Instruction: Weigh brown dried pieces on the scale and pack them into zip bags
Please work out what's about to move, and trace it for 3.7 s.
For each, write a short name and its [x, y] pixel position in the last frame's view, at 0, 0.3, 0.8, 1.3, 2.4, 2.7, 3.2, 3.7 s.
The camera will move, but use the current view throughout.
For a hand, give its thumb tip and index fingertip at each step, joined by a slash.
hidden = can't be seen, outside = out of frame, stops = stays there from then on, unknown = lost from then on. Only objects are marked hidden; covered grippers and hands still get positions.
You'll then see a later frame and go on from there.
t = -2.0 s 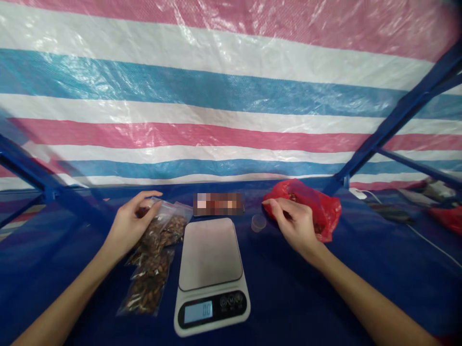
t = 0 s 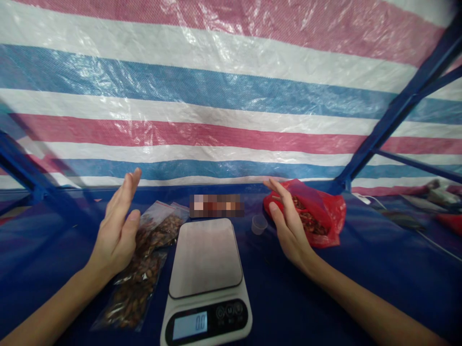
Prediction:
left hand: [142, 213]/[127, 176] [140, 209]/[123, 174] [128, 201]/[108, 166] [136, 205]/[119, 166] [133, 230]/[143, 224] [134, 239]/[139, 217] [135, 242]/[134, 214] [126, 238]/[116, 205]
right hand: [271, 202]/[269, 180] [268, 204]/[269, 176] [284, 193]/[291, 162] [286, 198]/[294, 163] [282, 226]/[268, 238] [289, 223]/[291, 213] [282, 222]/[290, 188] [279, 223]/[286, 190]

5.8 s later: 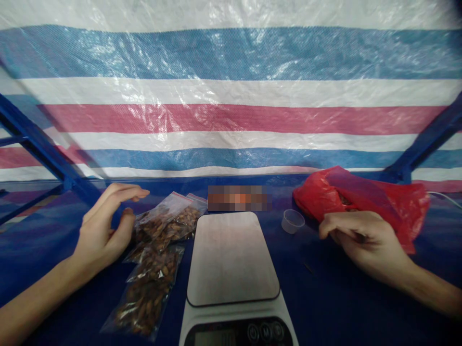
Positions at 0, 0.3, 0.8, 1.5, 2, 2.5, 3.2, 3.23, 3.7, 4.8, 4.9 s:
small clear zip bag of brown dried pieces: [159, 217] [159, 217] [159, 217] [159, 217] [159, 217] [159, 214] [174, 191] [181, 189] [237, 229] [301, 228] [303, 227]
left hand: [133, 207]/[148, 196] [142, 213]/[158, 188] [157, 226]/[171, 193] [164, 227]/[173, 191] [156, 212]/[169, 191] [154, 205]/[167, 197] [168, 185]/[175, 177] [175, 184]/[181, 176] [226, 212]/[224, 211] [313, 224]/[293, 235] [318, 223]/[293, 237]

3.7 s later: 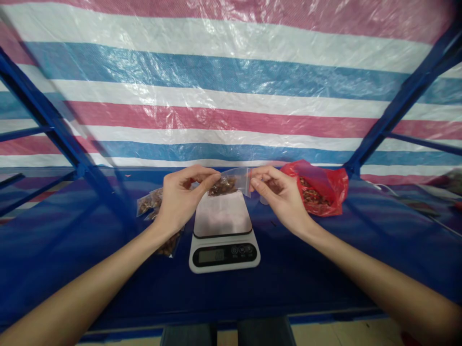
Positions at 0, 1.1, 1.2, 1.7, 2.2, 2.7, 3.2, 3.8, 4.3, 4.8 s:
small clear zip bag of brown dried pieces: [226, 183] [264, 188] [265, 188] [261, 193] [261, 189] [262, 188] [265, 177] [260, 165] [262, 166] [259, 150]
left hand: [220, 176]/[219, 177] [270, 185]/[260, 194] [272, 184]/[260, 195] [268, 180]/[259, 199] [262, 185]/[256, 195] [257, 183]/[254, 193] [261, 172]/[252, 176] [261, 158]/[256, 163] [259, 174]/[257, 172] [264, 161]/[259, 159]
right hand: [250, 181]/[247, 179] [264, 177]/[267, 183] [264, 177]/[267, 184] [260, 181]/[264, 190] [262, 178]/[265, 179] [261, 177]/[265, 184] [272, 173]/[276, 175] [260, 160]/[265, 165] [268, 157]/[271, 165] [268, 156]/[262, 158]

